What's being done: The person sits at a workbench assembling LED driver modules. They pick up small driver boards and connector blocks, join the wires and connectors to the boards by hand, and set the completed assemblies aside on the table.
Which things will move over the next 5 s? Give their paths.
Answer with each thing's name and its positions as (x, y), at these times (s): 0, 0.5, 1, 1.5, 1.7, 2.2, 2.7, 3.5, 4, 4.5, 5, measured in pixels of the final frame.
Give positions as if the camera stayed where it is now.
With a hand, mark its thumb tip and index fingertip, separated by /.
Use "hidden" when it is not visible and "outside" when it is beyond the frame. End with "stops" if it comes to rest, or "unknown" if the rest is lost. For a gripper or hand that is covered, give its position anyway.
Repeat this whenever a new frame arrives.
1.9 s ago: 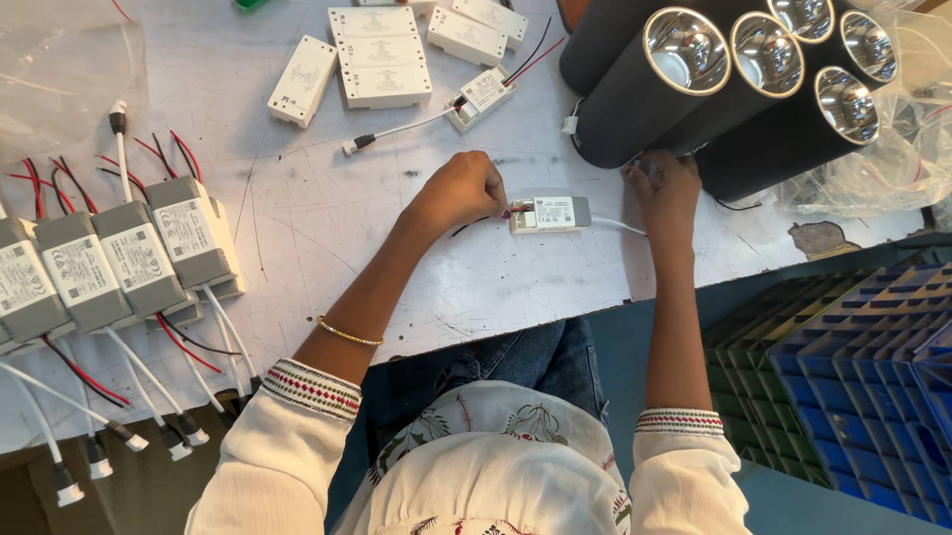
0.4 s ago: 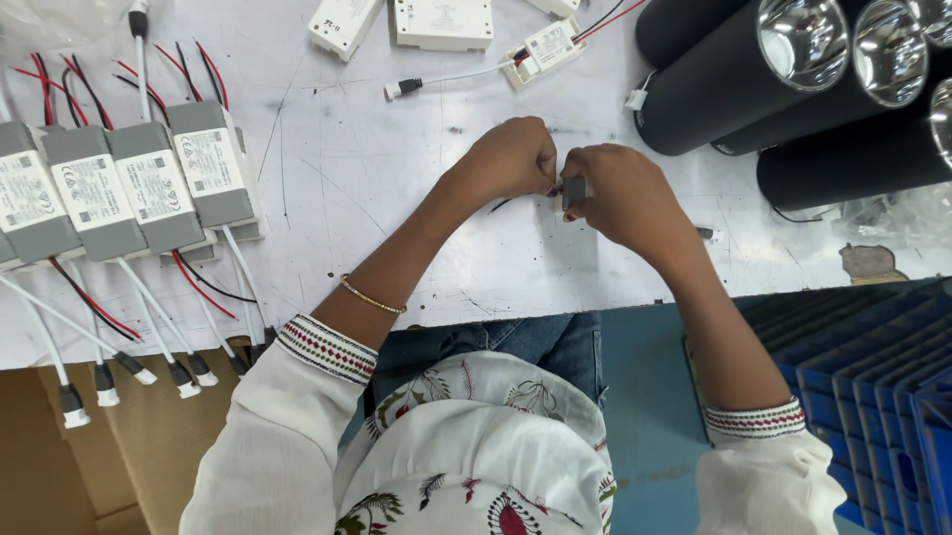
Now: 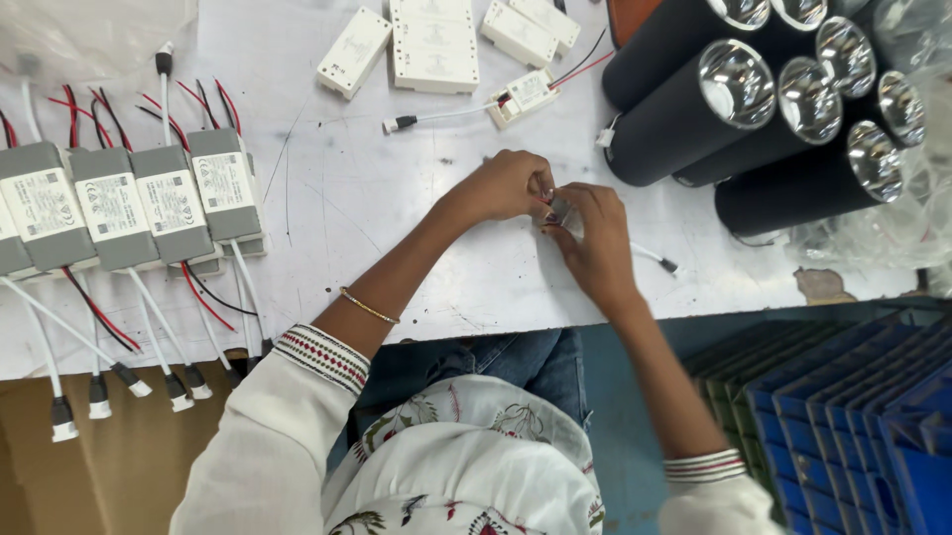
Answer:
LED driver with grey ends and white label: (564, 214) (573, 192) (573, 188) (730, 87) (399, 27) (146, 191) stops
white LED driver with red and black wires: (522, 98) (522, 98) (522, 98) (532, 86) (521, 97) (529, 86) (504, 90) (538, 219) (531, 220) (519, 216) (508, 211)
small grey plastic end cap: (559, 208) (561, 188) (559, 187) (410, 170) (341, 163) (139, 141) stops
left hand: (545, 217)/(544, 193) (557, 189)/(554, 176) (560, 186)/(552, 171) (550, 82)/(531, 57) (552, 94)/(542, 89) (553, 95)/(545, 97) (489, 68)/(473, 42) (490, 207)/(491, 198) (477, 210)/(477, 207) (470, 207)/(466, 205) (459, 201)/(454, 202)
right hand: (547, 232)/(560, 192) (551, 208)/(574, 173) (551, 195)/(572, 178) (760, 97)/(750, 76) (483, 62)/(478, 1) (202, 82)/(210, 85) (489, 23)/outside (555, 240)/(547, 193) (918, 216)/(932, 195) (812, 213)/(815, 205) (841, 177)/(877, 174)

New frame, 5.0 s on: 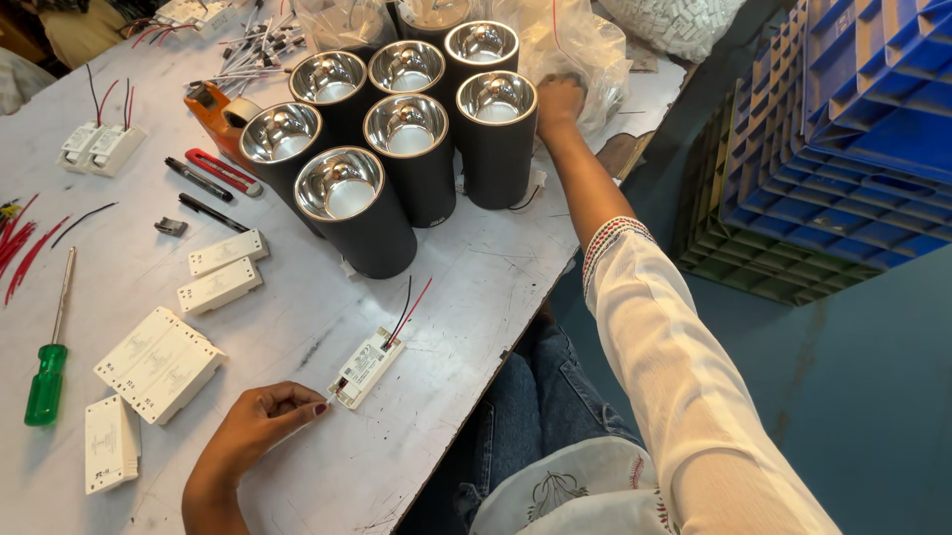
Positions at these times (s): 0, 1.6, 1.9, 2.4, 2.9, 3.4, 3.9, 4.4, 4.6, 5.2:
handful of grey plastic end caps: hidden (513, 103) (421, 251) (408, 287) stops
left hand: (319, 409)/(323, 407) (334, 405)/(337, 394) (343, 401)/(344, 386) (323, 350)/(320, 338) (423, 396)/(403, 353) (427, 386)/(398, 357) (427, 383)/(392, 359) (426, 383)/(399, 358) (426, 382)/(397, 363) (426, 383)/(396, 356)
right hand: (536, 87)/(552, 60) (533, 52)/(527, 42) (427, 253)/(425, 237) (407, 301)/(393, 287) (376, 351)/(366, 335) stops

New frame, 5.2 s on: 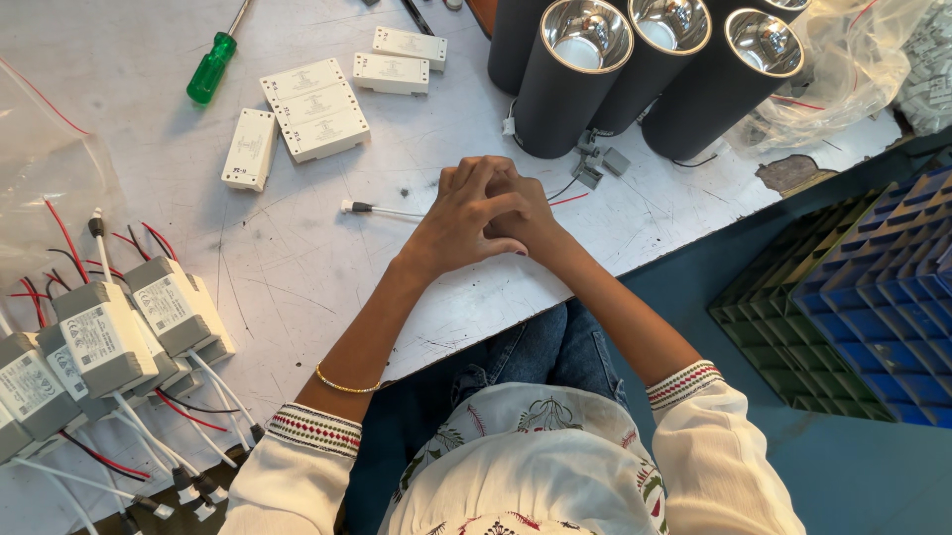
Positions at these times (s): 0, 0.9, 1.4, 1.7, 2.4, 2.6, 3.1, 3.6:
left hand: (526, 260)/(517, 222) (525, 260)/(517, 214) (524, 261)/(511, 230) (524, 260)/(505, 235) (521, 252)/(534, 221) (524, 247)/(536, 228) (523, 255)/(542, 232) (457, 218)/(441, 213)
right hand: (475, 214)/(477, 195) (467, 208)/(472, 189) (473, 214)/(473, 199) (476, 215)/(473, 199) (474, 205)/(478, 193) (474, 208)/(477, 193) (463, 204)/(470, 187) (642, 152)/(648, 146)

